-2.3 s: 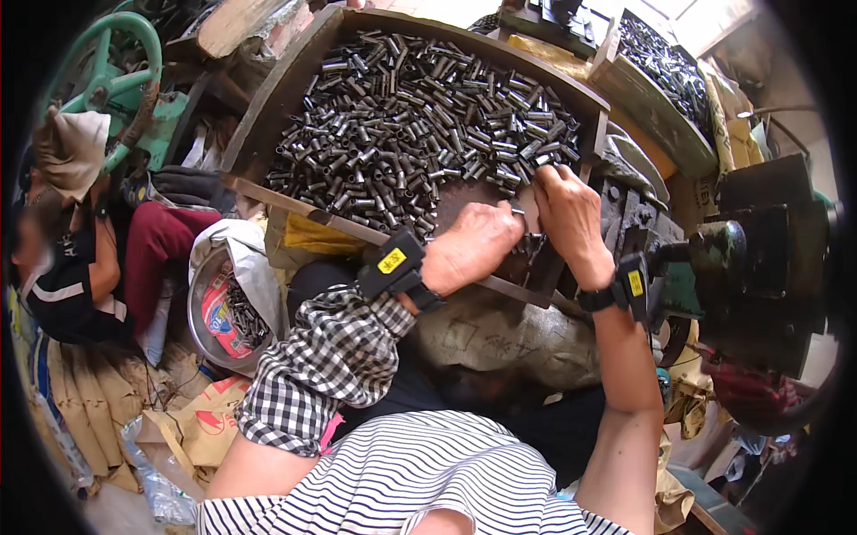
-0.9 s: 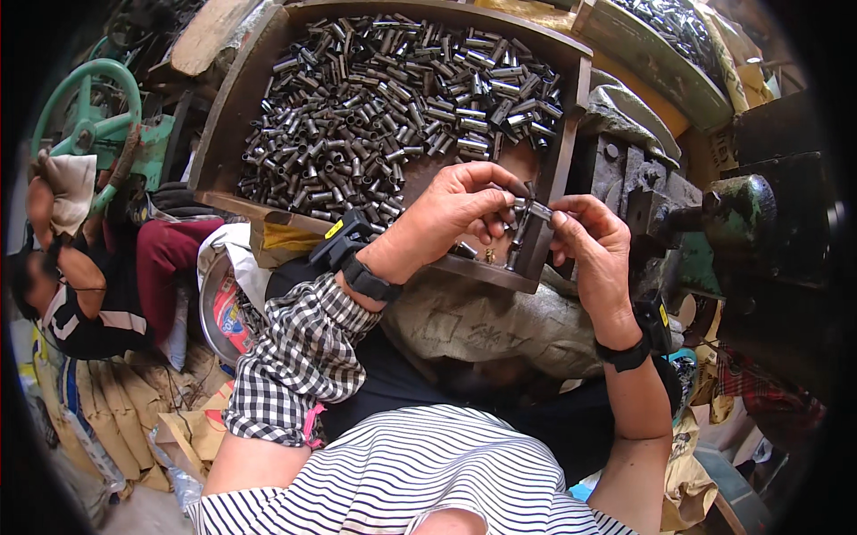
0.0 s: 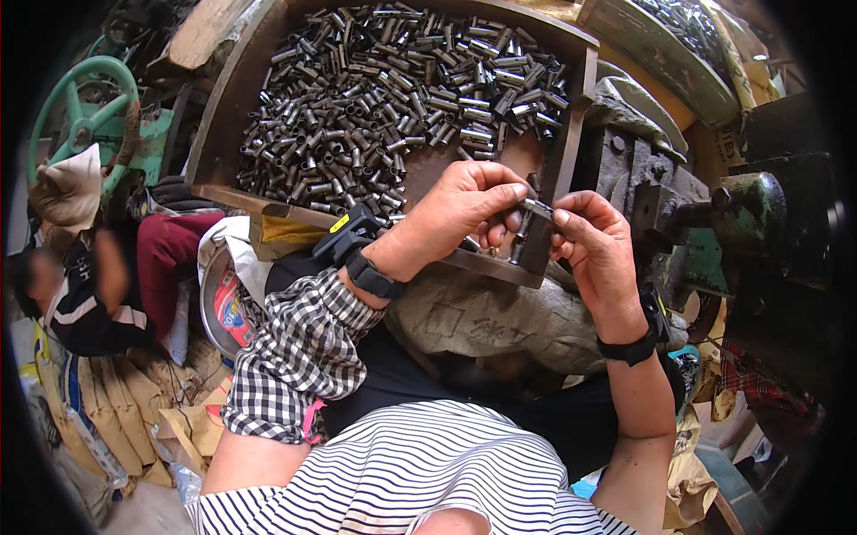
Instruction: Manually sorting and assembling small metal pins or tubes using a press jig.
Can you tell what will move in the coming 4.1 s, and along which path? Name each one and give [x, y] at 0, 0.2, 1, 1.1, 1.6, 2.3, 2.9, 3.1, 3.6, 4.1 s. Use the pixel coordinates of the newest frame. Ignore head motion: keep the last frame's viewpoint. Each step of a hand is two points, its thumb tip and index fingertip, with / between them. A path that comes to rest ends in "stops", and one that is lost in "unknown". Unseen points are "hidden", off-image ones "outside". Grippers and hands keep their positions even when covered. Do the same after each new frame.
small metal tube: [537, 209] [536, 210] [419, 133] [409, 146] [447, 157] [501, 176] [501, 176] [502, 180] [466, 161] [429, 145]
small metal tube: hidden hidden [480, 135] [489, 143] [540, 194] [537, 210] [534, 206] [535, 209] [549, 206] [448, 146]
left hand: [520, 186]/[527, 196] [524, 190]/[527, 198] [421, 143]/[432, 132] [428, 157]/[434, 148] [461, 161]/[464, 155] [513, 187]/[517, 190] [519, 190]/[524, 187] [520, 193]/[528, 192] [510, 234]/[547, 198] [458, 152]/[460, 146]
right hand: [564, 213]/[562, 206] [558, 215]/[561, 204] [496, 143]/[497, 134] [490, 143]/[491, 134] [540, 209]/[553, 205] [551, 216]/[547, 207] [553, 212]/[554, 208] [555, 211]/[558, 207] [544, 217]/[545, 206] [506, 157]/[505, 152]

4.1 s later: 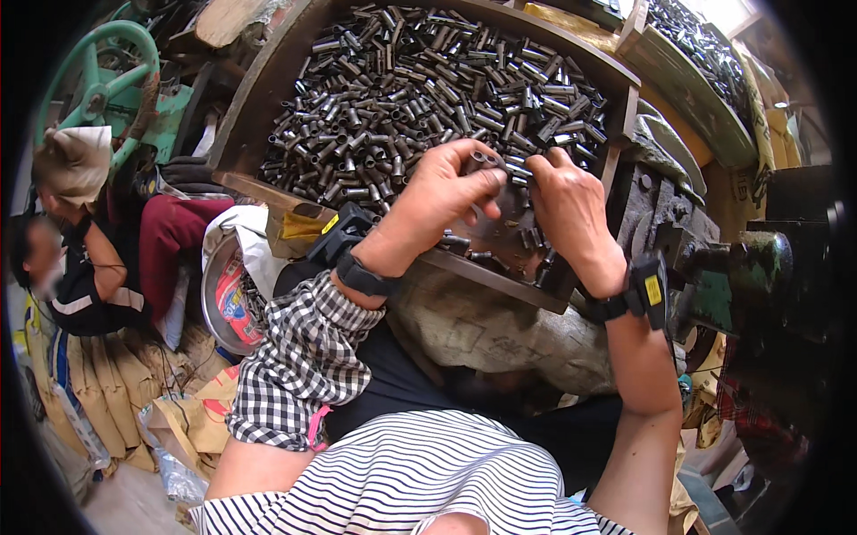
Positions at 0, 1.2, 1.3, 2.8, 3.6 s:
small metal tube: [474, 162] hidden hidden [536, 207] [484, 199]
small metal tube: [493, 166] hidden hidden [550, 209] [505, 205]
small metal tube: hidden [578, 235] [579, 235] [577, 235] [523, 223]
left hand: [503, 174]/[503, 167] [527, 209]/[523, 193] [531, 209]/[526, 193] [564, 221]/[561, 223] [516, 216]/[519, 210]
right hand: [542, 182]/[541, 176] [580, 251]/[585, 244] [581, 251]/[585, 244] [599, 238]/[596, 239] [692, 456]/[726, 432]

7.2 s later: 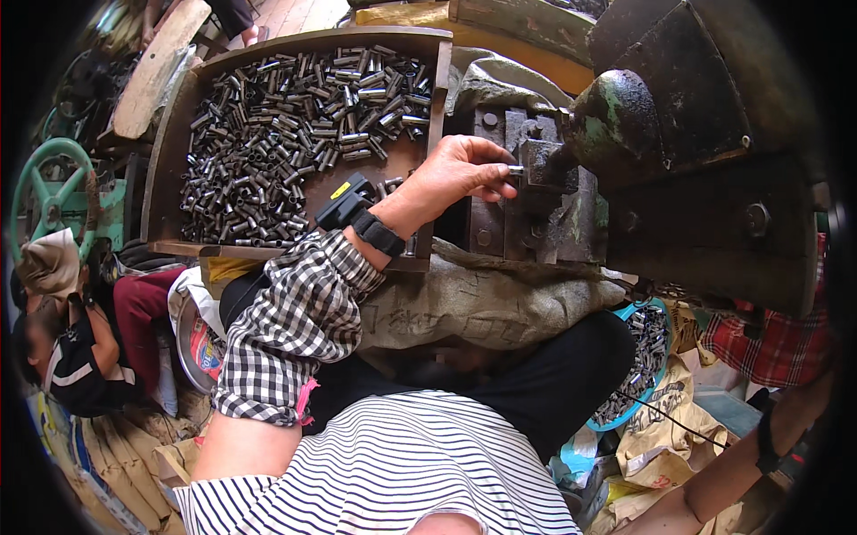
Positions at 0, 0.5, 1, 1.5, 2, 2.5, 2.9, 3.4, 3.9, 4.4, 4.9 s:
small metal tube: hidden hidden hidden hidden [403, 194] [430, 199] [425, 201] [430, 221] [398, 270] [332, 184] [358, 182]
small metal tube: hidden hidden hidden hidden hidden hidden hidden hidden hidden [391, 119] [403, 159]
green press handwheel with red plaid cloth: hidden [750, 333] [693, 307] stops
left hand: [509, 169]/[511, 163] [518, 167]/[513, 164] [372, 210]/[380, 192] [387, 209]/[388, 200] [383, 197]/[374, 187] [398, 197]/[410, 189] [405, 201]/[415, 196] [408, 223]/[415, 212] [405, 295]/[417, 257] [348, 190]/[354, 178] [386, 207]/[389, 194]

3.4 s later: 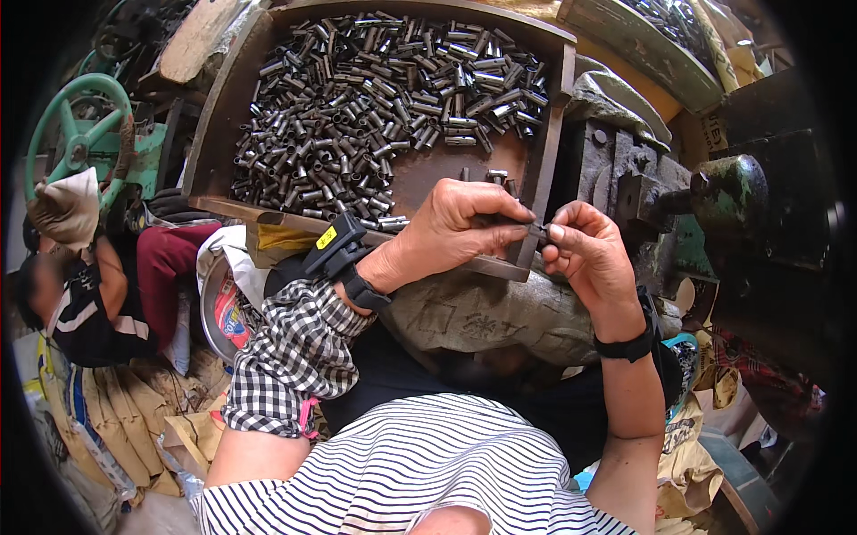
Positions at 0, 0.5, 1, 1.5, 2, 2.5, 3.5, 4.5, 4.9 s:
small metal tube: [538, 231] [504, 280] [434, 169] [464, 172] [493, 177] [491, 173] hidden hidden hidden
small metal tube: hidden hidden [504, 111] [514, 158] [534, 204] [531, 200] [530, 219] hidden hidden
small metal tube: hidden hidden hidden hidden hidden hidden hidden [490, 146] [522, 214]
left hand: [517, 230]/[523, 218] [511, 309]/[524, 268] [456, 180]/[458, 166] [477, 203]/[484, 190] [494, 190]/[505, 190] [501, 183]/[512, 187] [507, 228]/[530, 188] [471, 187]/[455, 173] [488, 191]/[476, 177]
right hand: [557, 226]/[561, 222] [527, 272]/[525, 245] [503, 144]/[509, 135] [517, 168]/[525, 149] [554, 199]/[554, 197] [556, 199]/[551, 199] [545, 209]/[549, 210] [499, 159]/[505, 148] [536, 212]/[527, 208]

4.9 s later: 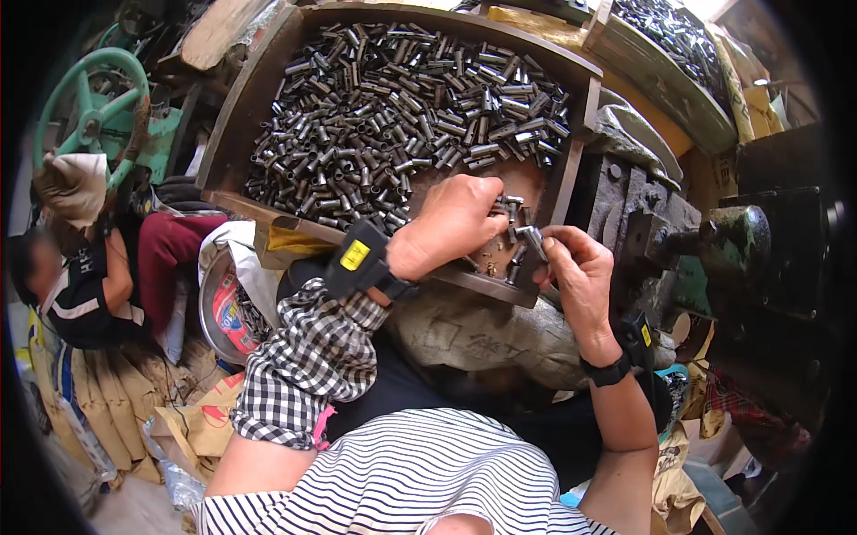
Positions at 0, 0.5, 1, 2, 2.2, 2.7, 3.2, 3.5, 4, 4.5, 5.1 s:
small metal tube: hidden [501, 206] [494, 206] [494, 206] [507, 224] [490, 202] [491, 204] [491, 205] [509, 239] [481, 211] [485, 232]
small metal tube: hidden [516, 209] [507, 211] [509, 204] [521, 223] [503, 202] [506, 202] [506, 203] [522, 232] [495, 211] hidden
green press handwheel with red plaid cloth: [753, 408] [753, 408] [753, 408] [753, 408] [753, 408] [753, 408] [753, 408] [753, 408] [753, 408] [753, 408] [819, 342]
left hand: [502, 214]/[491, 200] [531, 225]/[529, 222] [522, 221]/[522, 218] [525, 219]/[531, 217] [534, 243]/[537, 239] [519, 221]/[523, 216] [523, 217]/[529, 214] [523, 213]/[528, 211] [536, 240]/[537, 230] [513, 226]/[519, 223] [522, 249]/[519, 239]
right hand: [548, 240]/[540, 235] [544, 239]/[533, 230] [538, 244]/[536, 247] [567, 231]/[566, 225] [566, 233]/[567, 225] [557, 241]/[558, 233] [561, 236]/[562, 228] [564, 234]/[565, 227] [558, 241]/[561, 229] [544, 249]/[548, 233] [756, 422]/[771, 411]

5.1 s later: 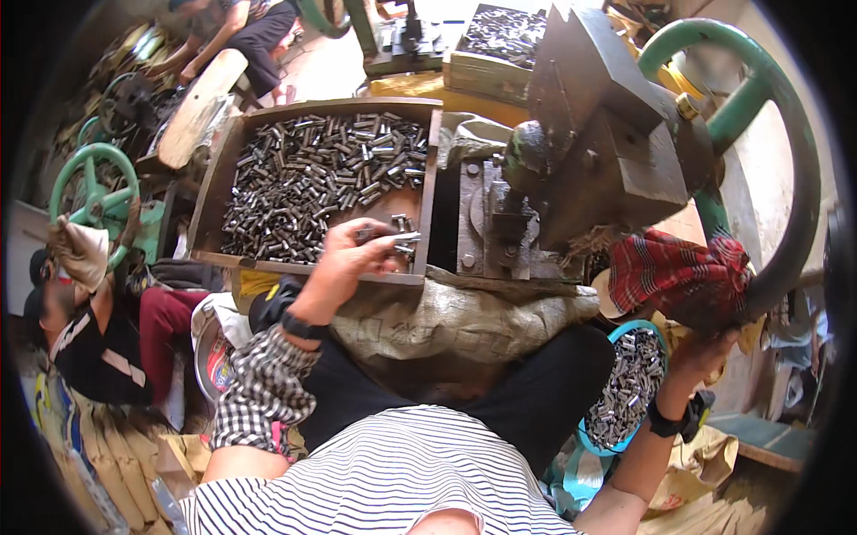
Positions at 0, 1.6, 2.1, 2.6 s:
small metal tube: [363, 235] [466, 196] [458, 201] hidden
small metal tube: [406, 238] [490, 205] [483, 209] hidden
green press handwheel with red plaid cloth: [723, 187] hidden [725, 300] [742, 289]
left hand: [390, 239]/[391, 236] [485, 206]/[487, 203] [475, 211]/[474, 207] [483, 207]/[489, 202]

